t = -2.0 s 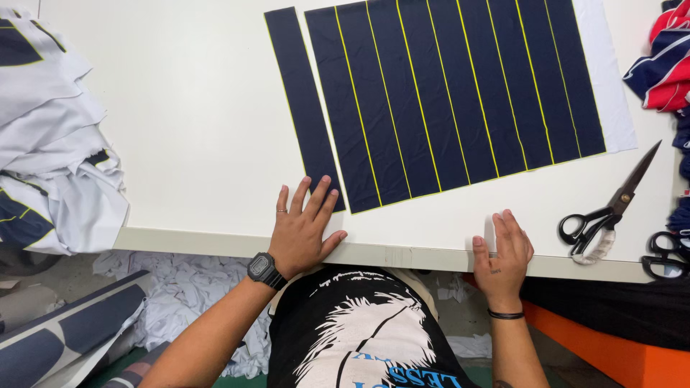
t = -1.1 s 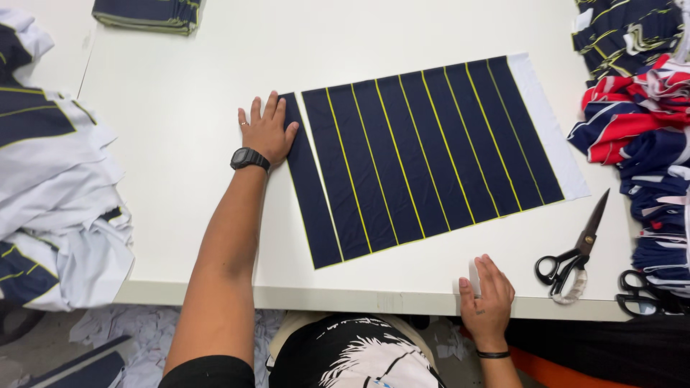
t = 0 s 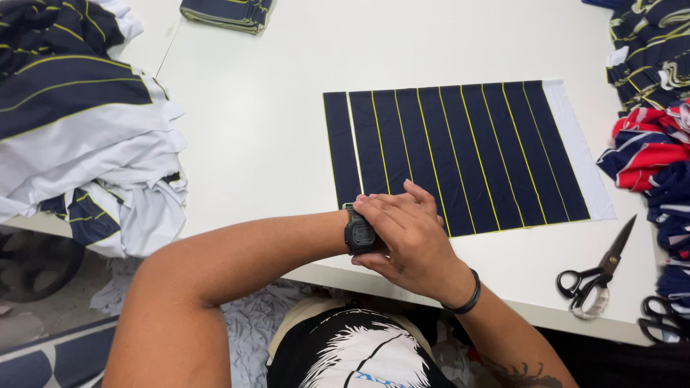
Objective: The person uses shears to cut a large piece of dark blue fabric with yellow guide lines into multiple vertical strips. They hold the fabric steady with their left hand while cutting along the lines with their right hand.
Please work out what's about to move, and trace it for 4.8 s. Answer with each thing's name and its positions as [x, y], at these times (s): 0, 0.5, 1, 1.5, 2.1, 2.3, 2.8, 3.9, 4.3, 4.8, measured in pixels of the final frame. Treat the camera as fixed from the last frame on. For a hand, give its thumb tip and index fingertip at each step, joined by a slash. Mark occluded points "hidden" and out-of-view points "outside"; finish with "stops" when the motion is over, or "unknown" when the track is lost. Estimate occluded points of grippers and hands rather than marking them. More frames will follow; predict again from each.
large black tailor's shears: [607, 265] [607, 265] [615, 257] [592, 300] [476, 316] [475, 319] [480, 320] [431, 281] stops
left hand: [416, 243]/[429, 236] [386, 242]/[392, 223] [383, 246]/[388, 228] [389, 248]/[395, 231] [397, 259]/[400, 232] stops
right hand: [350, 267]/[352, 204] [565, 261]/[562, 257] [583, 272]/[600, 288] [550, 341]/[544, 327] [488, 354]/[468, 361] [488, 354]/[469, 361] [492, 357]/[471, 363] [436, 314]/[432, 326] [434, 313]/[432, 327] [429, 314]/[434, 332]

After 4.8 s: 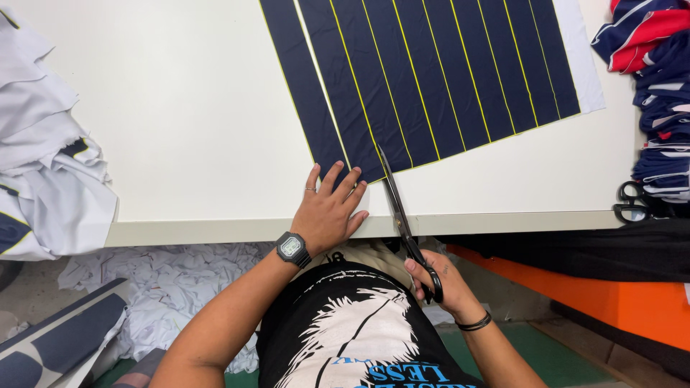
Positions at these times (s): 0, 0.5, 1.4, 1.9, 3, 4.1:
large black tailor's shears: [402, 227] [404, 231] [400, 213] [399, 209] [389, 176] [382, 157]
left hand: [365, 213]/[362, 184] [366, 202]/[361, 176] [365, 181]/[352, 150] [366, 183]/[353, 151] [368, 184]/[355, 151] [350, 137]/[337, 103]
right hand: [406, 261]/[413, 274] [411, 262]/[413, 276] [404, 238]/[408, 258] [405, 235]/[407, 255] [395, 199]/[395, 223] [388, 186]/[390, 207]

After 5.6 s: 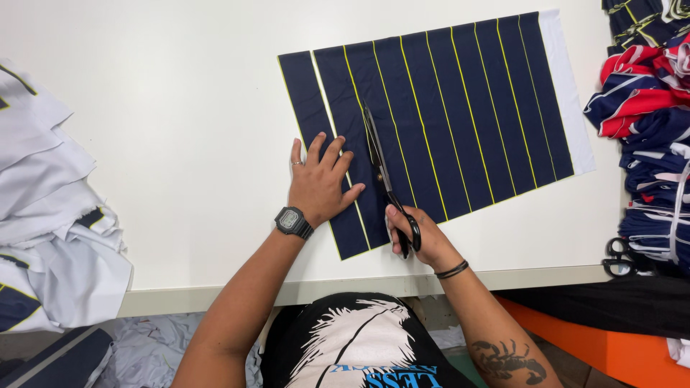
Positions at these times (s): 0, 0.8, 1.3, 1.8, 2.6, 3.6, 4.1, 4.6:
large black tailor's shears: [385, 183] [379, 161] [375, 148] [372, 136] [371, 121] [454, 302] [429, 281] [429, 276]
left hand: [361, 187]/[348, 154] [361, 187]/[348, 154] [360, 187]/[347, 154] [344, 109]/[335, 83] [344, 111]/[332, 85] [352, 143]/[339, 123] [393, 229]/[388, 215] [394, 229]/[389, 214]
right hand: [389, 204]/[392, 228] [385, 178]/[386, 203] [375, 172]/[387, 193] [378, 154]/[380, 182] [377, 140]/[379, 169] [469, 343]/[455, 349] [440, 318]/[434, 326] [438, 308]/[437, 320]

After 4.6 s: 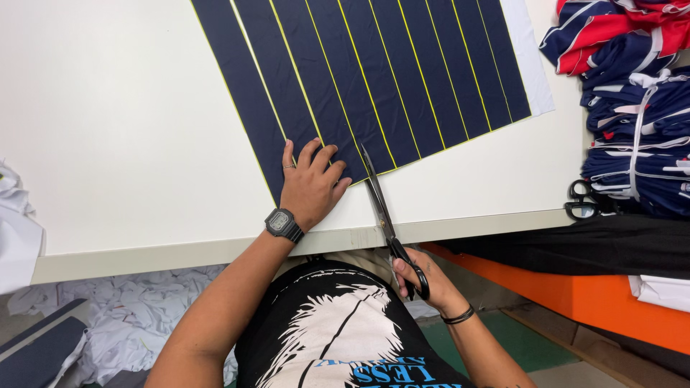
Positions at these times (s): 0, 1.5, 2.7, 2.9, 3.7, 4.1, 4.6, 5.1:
large black tailor's shears: [387, 228] [382, 208] [374, 188] [372, 177] [369, 172] [364, 159] [360, 152] [360, 154]
left hand: [347, 181]/[341, 167] [350, 183]/[343, 170] [351, 185]/[344, 171] [351, 185]/[344, 171] [352, 180]/[343, 164] [330, 131]/[317, 103] stops
right hand: [395, 259]/[397, 273] [384, 235]/[390, 255] [378, 214]/[385, 235] [378, 200]/[381, 221] [376, 195]/[379, 217] [373, 186]/[375, 208] [367, 180]/[370, 203] [366, 180]/[373, 203]

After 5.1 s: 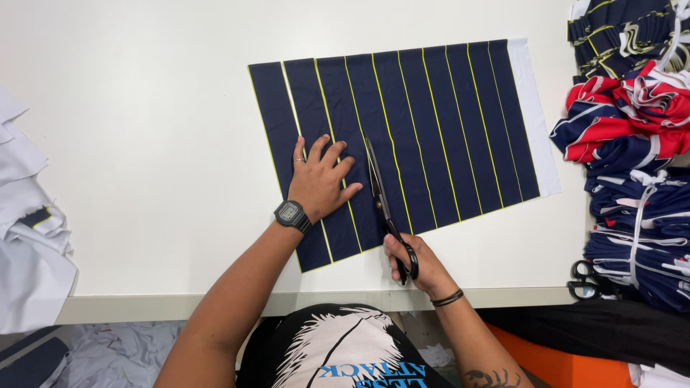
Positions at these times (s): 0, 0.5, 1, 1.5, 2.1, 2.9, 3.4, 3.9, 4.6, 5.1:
large black tailor's shears: [383, 208] [381, 188] [377, 191] [374, 168] [373, 162] [368, 142] [366, 140] [364, 126] [359, 121] [441, 296]
left hand: [358, 187]/[349, 163] [358, 189]/[349, 164] [359, 179]/[348, 155] [346, 145]/[336, 119] stops
right hand: [387, 233]/[390, 254] [387, 212]/[386, 236] [381, 214]/[381, 237] [378, 190]/[378, 215] [380, 181]/[378, 207] [375, 159]/[372, 187] [365, 161]/[371, 187] [370, 146]/[371, 175] [364, 138]/[370, 165] [452, 337]/[439, 344]

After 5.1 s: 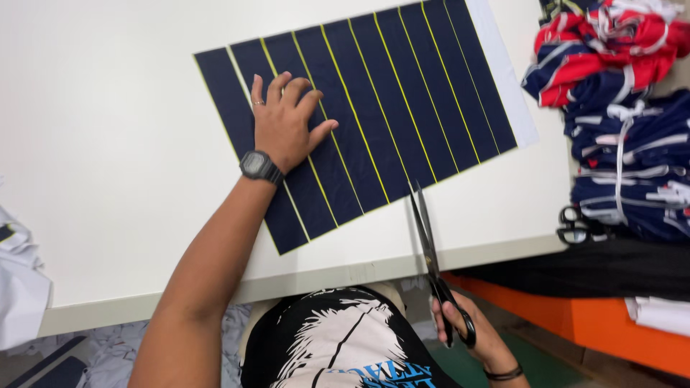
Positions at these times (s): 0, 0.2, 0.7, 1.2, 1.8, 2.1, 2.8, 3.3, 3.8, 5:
large black tailor's shears: [431, 264] [432, 279] [402, 253] [403, 253] [400, 243] [397, 233] [395, 231] [392, 214] [390, 206] [383, 187]
left hand: [333, 126]/[316, 98] [362, 188]/[358, 180] [367, 205]/[361, 195] [368, 205]/[363, 195] [369, 205]/[363, 195] [369, 205]/[363, 194] [370, 205]/[365, 194] [370, 205]/[365, 195] [371, 205]/[364, 195] [357, 172]/[345, 150]
right hand: [445, 302]/[434, 310] [445, 313]/[435, 323] [411, 288]/[409, 297] [408, 284]/[409, 296] [409, 275]/[409, 289] [405, 263]/[406, 279] [397, 261]/[407, 279] [402, 243]/[404, 260] [401, 233]/[400, 251] [392, 214]/[394, 233]

